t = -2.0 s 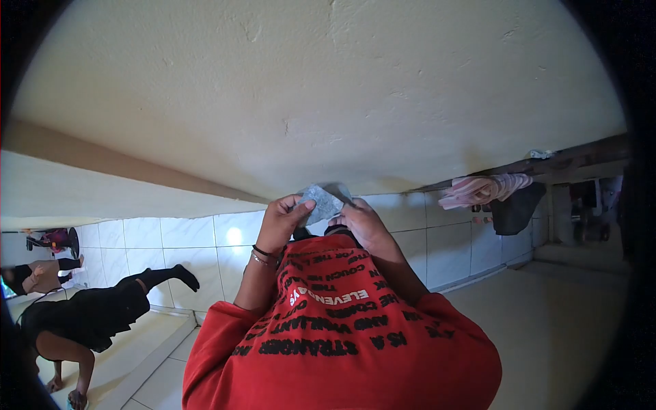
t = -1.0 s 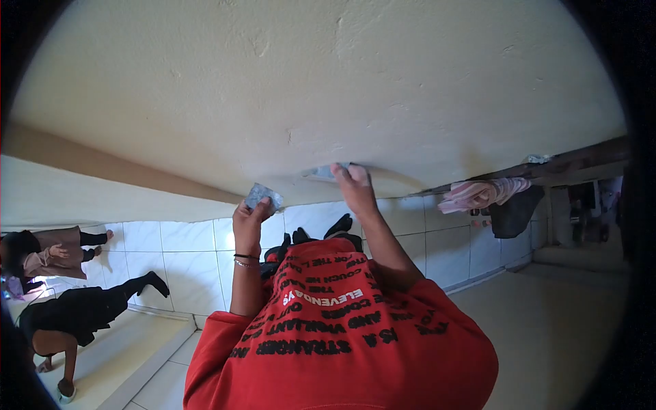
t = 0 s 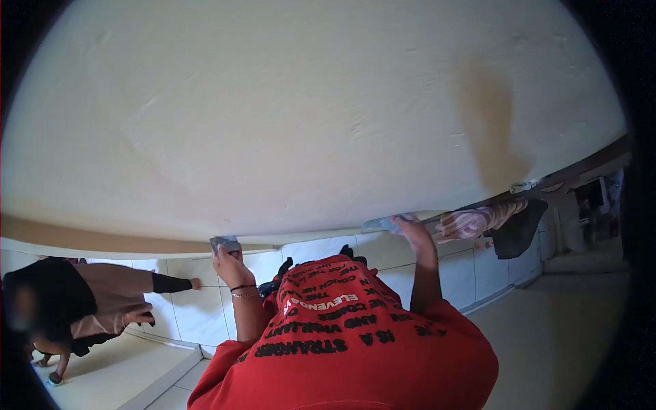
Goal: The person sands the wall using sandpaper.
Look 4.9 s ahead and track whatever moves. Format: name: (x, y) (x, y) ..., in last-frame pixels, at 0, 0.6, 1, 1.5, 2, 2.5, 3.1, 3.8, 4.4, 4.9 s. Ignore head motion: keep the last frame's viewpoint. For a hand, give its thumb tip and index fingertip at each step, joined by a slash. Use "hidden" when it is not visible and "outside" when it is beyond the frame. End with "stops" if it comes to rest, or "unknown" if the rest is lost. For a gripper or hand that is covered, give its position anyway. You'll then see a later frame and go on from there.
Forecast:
small worn gray sandpaper piece: (226, 246) (231, 238) (227, 237) (231, 239) (160, 249) (164, 273) (160, 298) (183, 294) (170, 256) (197, 252)
larger blue-gray sandpaper sheet: (387, 223) (380, 224) (371, 225) (406, 211) (326, 217) (259, 223) (289, 247) (315, 282) (244, 236) (257, 236)
left hand: (219, 244)/(220, 237) (221, 233)/(219, 224) (225, 231)/(214, 228) (220, 238)/(222, 229) (154, 262)/(148, 241) (153, 275)/(158, 258) (152, 295)/(159, 291) (178, 290)/(185, 286) (168, 256)/(176, 256) (188, 247)/(201, 245)
right hand: (392, 216)/(392, 214) (383, 224)/(380, 220) (373, 230)/(372, 231) (412, 216)/(425, 224) (304, 226)/(311, 225) (239, 223)/(239, 226) (282, 263)/(288, 257) (303, 286)/(307, 287) (235, 238)/(240, 231) (248, 235)/(253, 226)

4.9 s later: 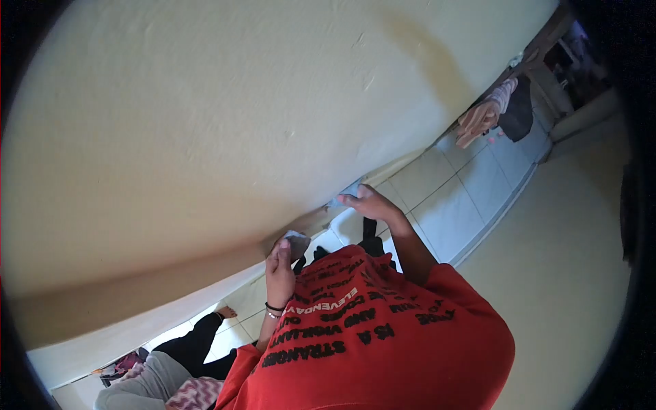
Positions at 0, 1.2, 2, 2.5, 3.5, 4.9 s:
small worn gray sandpaper piece: (295, 244) (281, 240) (288, 274) (252, 308) (243, 346) (182, 339)
larger blue-gray sandpaper sheet: (345, 195) (382, 159) (368, 175) (308, 212) (287, 248) (213, 299)
left hand: (285, 243)/(293, 236) (259, 241)/(269, 231) (280, 276)/(282, 274) (244, 307)/(251, 304) (235, 349)/(236, 345) (175, 340)/(178, 334)
right hand: (339, 197)/(334, 189) (384, 157)/(370, 158) (364, 171)/(357, 170) (293, 219)/(307, 211) (284, 256)/(281, 253) (205, 306)/(209, 301)

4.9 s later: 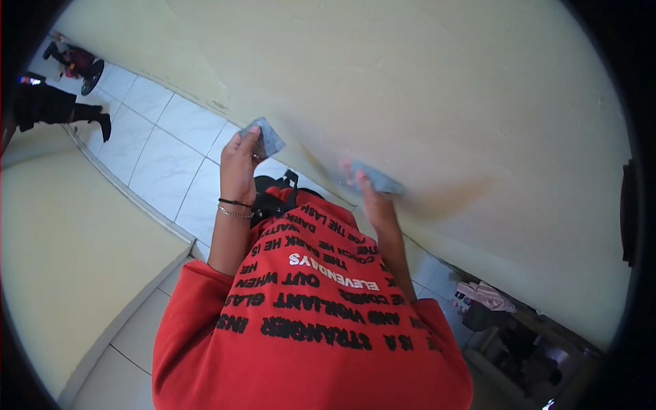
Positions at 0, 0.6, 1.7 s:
small worn gray sandpaper piece: (262, 138) (254, 161) (203, 70)
larger blue-gray sandpaper sheet: (373, 178) (392, 211) (375, 175)
left hand: (255, 128)/(263, 128) (247, 154)/(250, 152) (202, 69)/(210, 68)
right hand: (359, 170)/(348, 164) (390, 219)/(392, 222) (376, 168)/(361, 159)

